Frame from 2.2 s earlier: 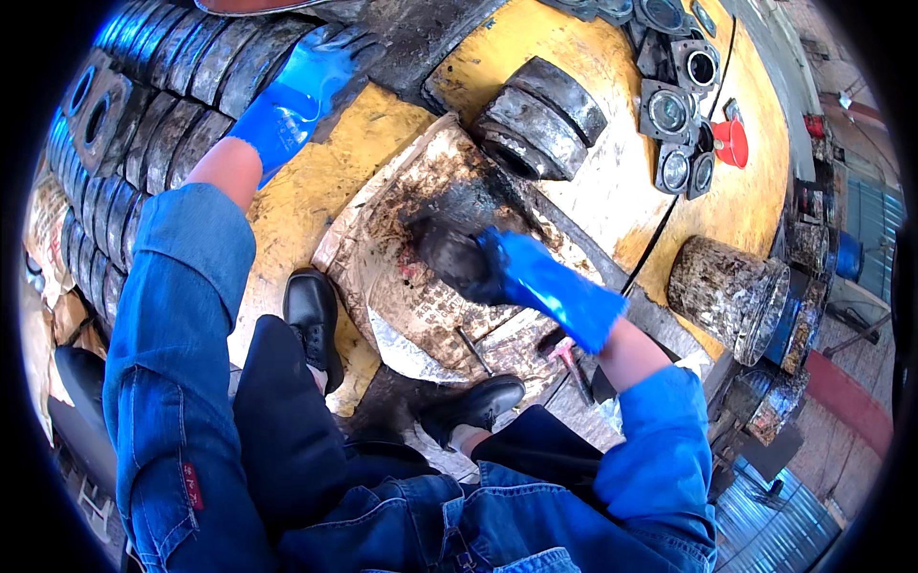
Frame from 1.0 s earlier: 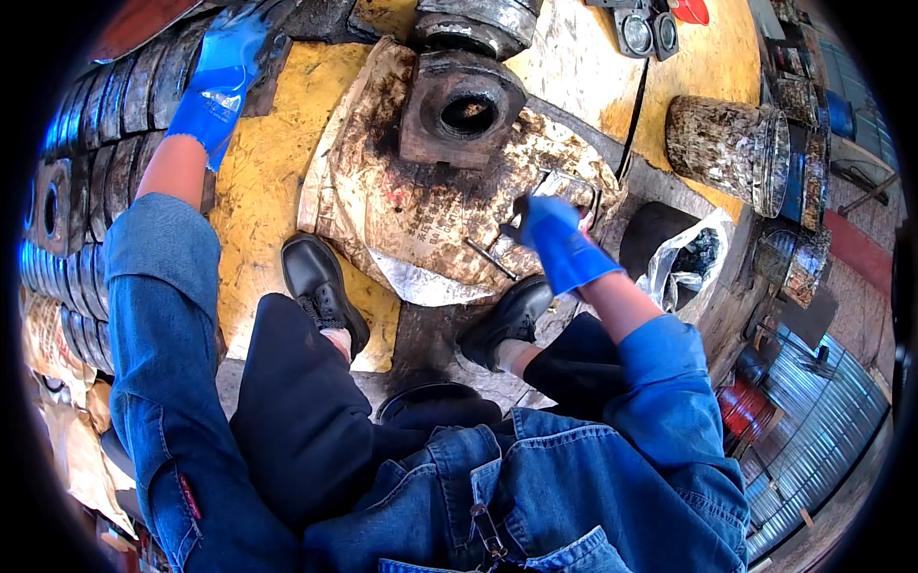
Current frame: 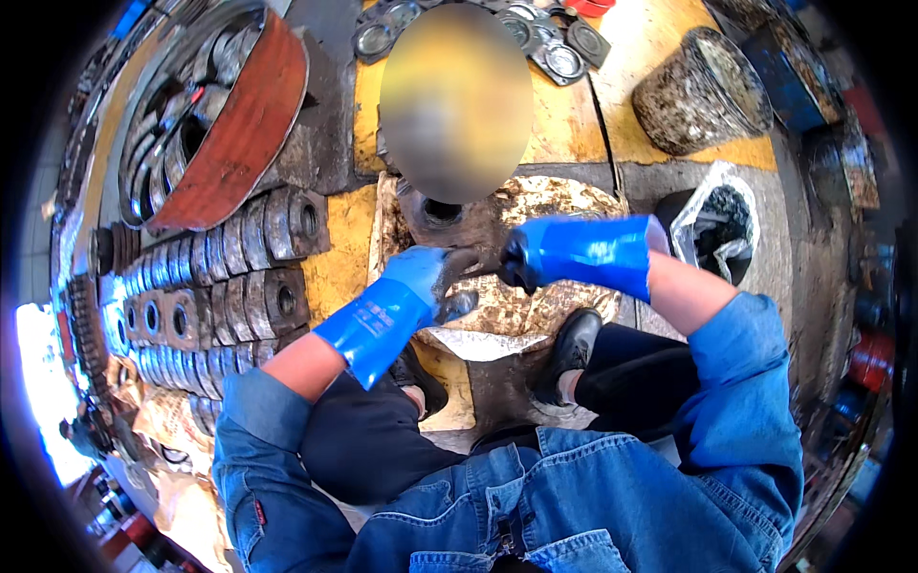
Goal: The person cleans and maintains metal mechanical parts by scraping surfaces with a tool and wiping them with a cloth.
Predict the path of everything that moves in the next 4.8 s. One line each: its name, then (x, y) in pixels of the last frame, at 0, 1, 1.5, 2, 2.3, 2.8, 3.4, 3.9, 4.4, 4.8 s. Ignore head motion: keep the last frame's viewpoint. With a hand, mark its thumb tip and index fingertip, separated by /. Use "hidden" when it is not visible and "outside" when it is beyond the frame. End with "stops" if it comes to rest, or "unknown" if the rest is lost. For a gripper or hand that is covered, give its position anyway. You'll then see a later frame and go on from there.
red-headed hammer: (577, 256) (609, 265) (597, 228) (489, 180) (508, 111) (502, 126) (583, 227) hidden hidden hidden
thin metal punch rod: (485, 271) (437, 195) (451, 183) (465, 184) (473, 185) (477, 183) (468, 270) (486, 247) (546, 206) (555, 236)
left hand: (459, 290)/(473, 257) (387, 223)/(421, 198) (429, 205)/(423, 188) (421, 203)/(420, 181) (415, 214)/(420, 197) (416, 211)/(416, 194) (433, 276)/(431, 266) (458, 267)/(452, 258) (416, 205)/(405, 171) (420, 201)/(424, 175)
right hand: (528, 283)/(521, 276) (631, 266)/(631, 262) (612, 253)/(619, 251) (513, 214)/(524, 230) (511, 203)/(520, 226) (517, 203)/(529, 229) (595, 244)/(614, 241) (498, 273)/(485, 222) (530, 233)/(550, 240) (556, 256)/(569, 259)

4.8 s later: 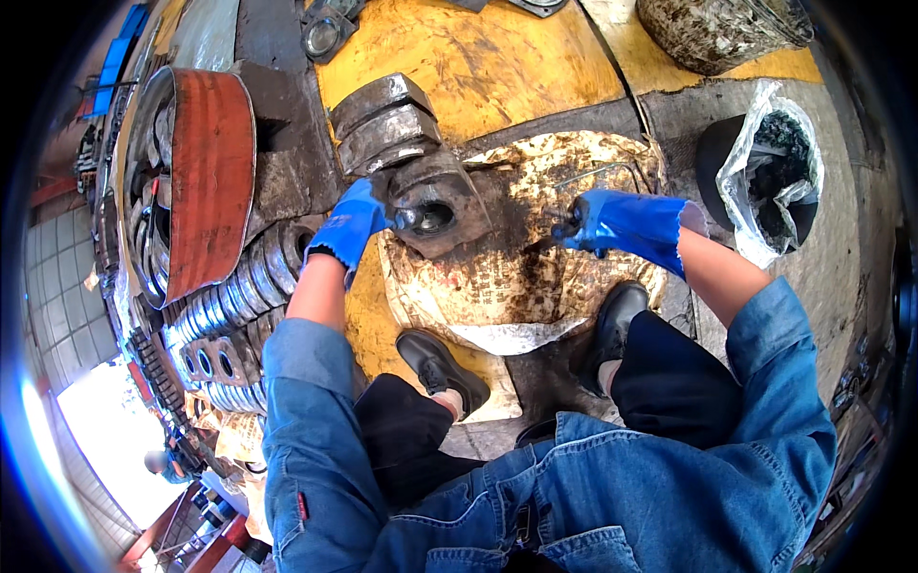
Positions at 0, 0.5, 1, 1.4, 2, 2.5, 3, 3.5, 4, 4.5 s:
square metal bearing housing: (438, 206) (454, 240) (442, 247) stops
thin metal punch rod: (562, 218) (573, 161) (533, 157) (485, 180) (453, 259) (717, 407) (506, 411) (447, 393) (538, 370) (469, 384)
flat metal scraper blade: (542, 241) (510, 178) (480, 178) (446, 198) (360, 287) (489, 402) (367, 353) (327, 330) (379, 371) (356, 387)
greasy metal ring: hidden (434, 182) (431, 187) (411, 223) (322, 229) (291, 278) (319, 261) (305, 245) (279, 248) (284, 247)
left hand: (404, 204)/(402, 173) (402, 270)/(413, 236) (426, 201)/(426, 194) (404, 223)/(405, 214) (307, 253)/(314, 234) (275, 330)/(280, 300) (307, 296)/(310, 263) (310, 271)/(297, 243) (292, 276)/(281, 247) (284, 276)/(279, 248)
right hand: (569, 239)/(590, 237) (547, 165)/(548, 182) (508, 169)/(528, 194) (471, 195)/(491, 197) (421, 315)/(438, 282) (668, 434)/(620, 368) (501, 410)/(512, 375) (447, 409)/(444, 367) (456, 418)/(448, 362) (420, 429)/(422, 376)

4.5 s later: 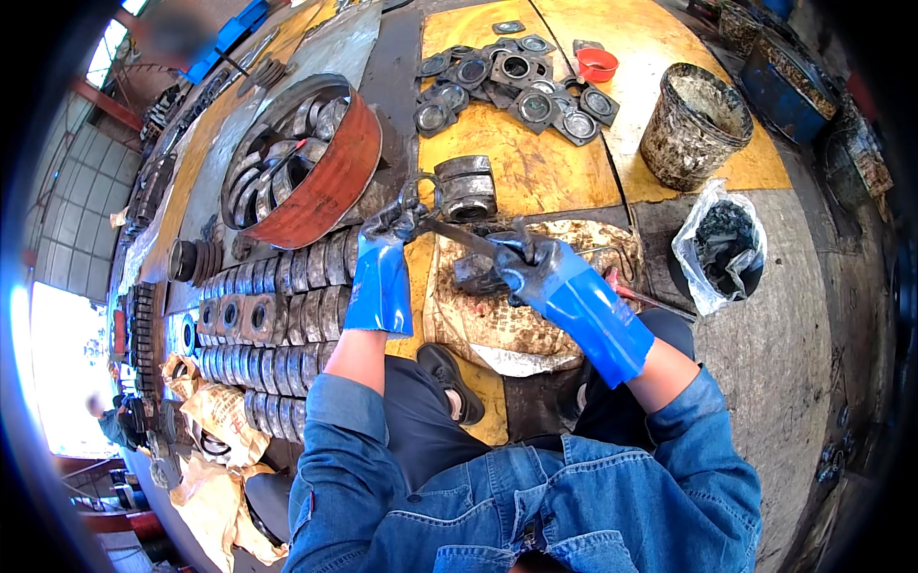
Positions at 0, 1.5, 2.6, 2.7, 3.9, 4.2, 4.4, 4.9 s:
thin metal punch rod: (524, 246) hidden (608, 220) (606, 223) (577, 228) (557, 237) (555, 235) (556, 262)
flat metal scraper blade: (466, 238) (708, 269) (517, 195) (512, 196) (489, 192) (474, 217) (466, 218) (457, 234)
greasy metal ring: (422, 198) (486, 222) (434, 178) (430, 180) (407, 171) (409, 175) (409, 177) (407, 184)
left hand: (412, 213)/(413, 201) (467, 224)/(473, 220) (409, 191)/(423, 182) (409, 194)/(423, 184) (415, 210)/(413, 195) (407, 215)/(405, 200) stops
right hand: (493, 264)/(496, 252) (731, 290)/(719, 285) (604, 196)/(587, 188) (601, 197)/(584, 189) (550, 186)/(534, 196) (526, 209)/(510, 211) (523, 225)/(511, 227) (494, 275)/(484, 245)

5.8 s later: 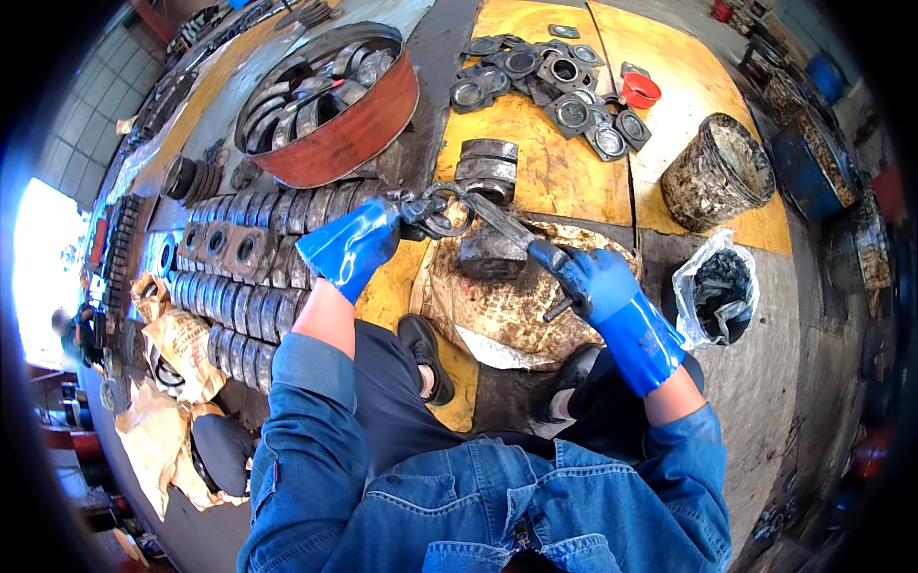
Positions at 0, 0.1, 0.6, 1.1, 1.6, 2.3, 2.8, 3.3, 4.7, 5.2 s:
thin metal punch rod: (561, 305) (566, 317) (575, 343) (546, 307) (536, 270) (589, 219) (585, 230) hidden hidden (610, 224)
flat metal scraper blade: (501, 222) (498, 233) (486, 265) (481, 215) (499, 184) (517, 169) (518, 191) (642, 168) (553, 183) (533, 169)
greasy metal ring: (446, 211) (446, 223) (440, 275) (457, 187) (468, 177) (461, 169) (458, 151) (462, 140) (470, 139) (486, 170)
left hand: (394, 200)/(396, 188) (391, 202)/(393, 190) (384, 200)/(387, 189) (445, 196)/(450, 186) (458, 189)/(459, 177) (449, 185)/(452, 170) (437, 172)/(446, 163) (446, 164)/(454, 156) (441, 149)/(464, 147) (481, 184)/(488, 166)
right hand: (572, 283)/(552, 253) (574, 287)/(546, 260) (574, 306)/(546, 285) (550, 292)/(544, 265) (531, 274)/(539, 234) (551, 217)/(533, 200) (545, 209)/(519, 207) (687, 206)/(670, 206) (615, 202)/(603, 200) (603, 191)/(583, 194)

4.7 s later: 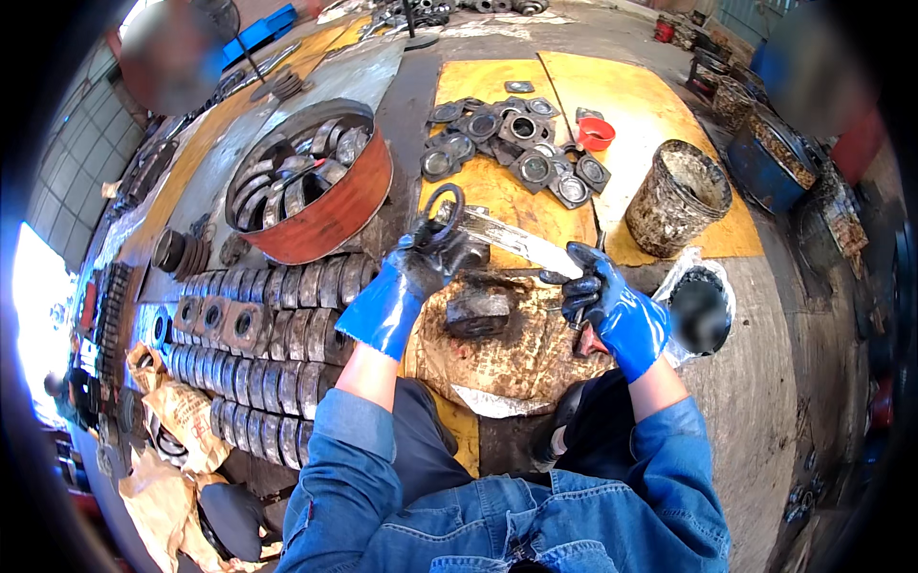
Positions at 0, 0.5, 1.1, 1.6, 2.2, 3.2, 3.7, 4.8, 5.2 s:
thin metal punch rod: hidden (575, 270) (572, 277) (531, 362) (549, 326) (568, 285) (547, 304) hidden hidden
flat metal scraper blade: (519, 242) (501, 232) (498, 251) (468, 296) (470, 291) (497, 269) (489, 270) (489, 248) (681, 300)
greasy metal ring: (443, 212) (460, 239) (431, 231) (437, 292) (438, 300) (436, 261) (424, 235) (399, 211) (415, 220)
left hand: (419, 224)/(439, 220) (457, 252)/(461, 234) (425, 238)/(428, 230) (429, 268)/(432, 260) (431, 276)/(433, 269) (431, 255)/(429, 248) (421, 241)/(422, 229) (408, 220)/(415, 202) (394, 221)/(416, 207)
right hand: (576, 249)/(565, 249) (564, 242)/(547, 247) (553, 250)/(534, 259) (523, 337)/(506, 308) (531, 315)/(516, 294) (541, 283)/(531, 272) (525, 273)/(504, 279) (583, 271)/(561, 272) (689, 309)/(682, 314)

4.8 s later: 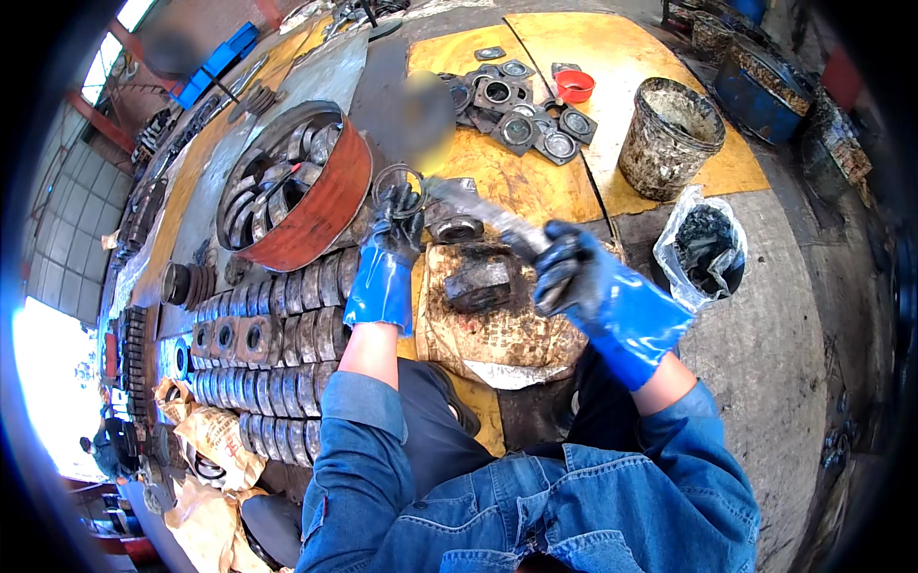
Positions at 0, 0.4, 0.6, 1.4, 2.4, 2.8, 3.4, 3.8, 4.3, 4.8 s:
thin metal punch rod: hidden hidden hidden (626, 233) (586, 277) (574, 276) (570, 271) (584, 258) (591, 266) (573, 279)
flat metal scraper blade: (485, 212) (703, 249) (704, 291) (522, 208) (518, 272) (506, 279) (498, 250) (506, 247) (515, 244) (509, 250)
greasy metal ring: (399, 191) (416, 197) (437, 200) (444, 197) (472, 264) (464, 274) (453, 267) (450, 257) (448, 237) (440, 220)
left hand: (409, 198)/(414, 180) (395, 201)/(415, 184) (412, 201)/(427, 188) (435, 207)/(437, 189) (458, 251)/(460, 251) (457, 260)/(458, 266) (420, 268)/(420, 269) (422, 261)/(428, 250) (434, 230)/(430, 225) (431, 219)/(425, 214)
right hand: (586, 224)/(563, 228) (712, 257)/(706, 263) (702, 314)/(703, 314) (601, 226)/(584, 224) (558, 265)/(544, 278) (552, 275)/(540, 272) (543, 271)/(543, 275) (557, 257)/(555, 264) (561, 246)/(550, 268) (550, 247)/(541, 258)

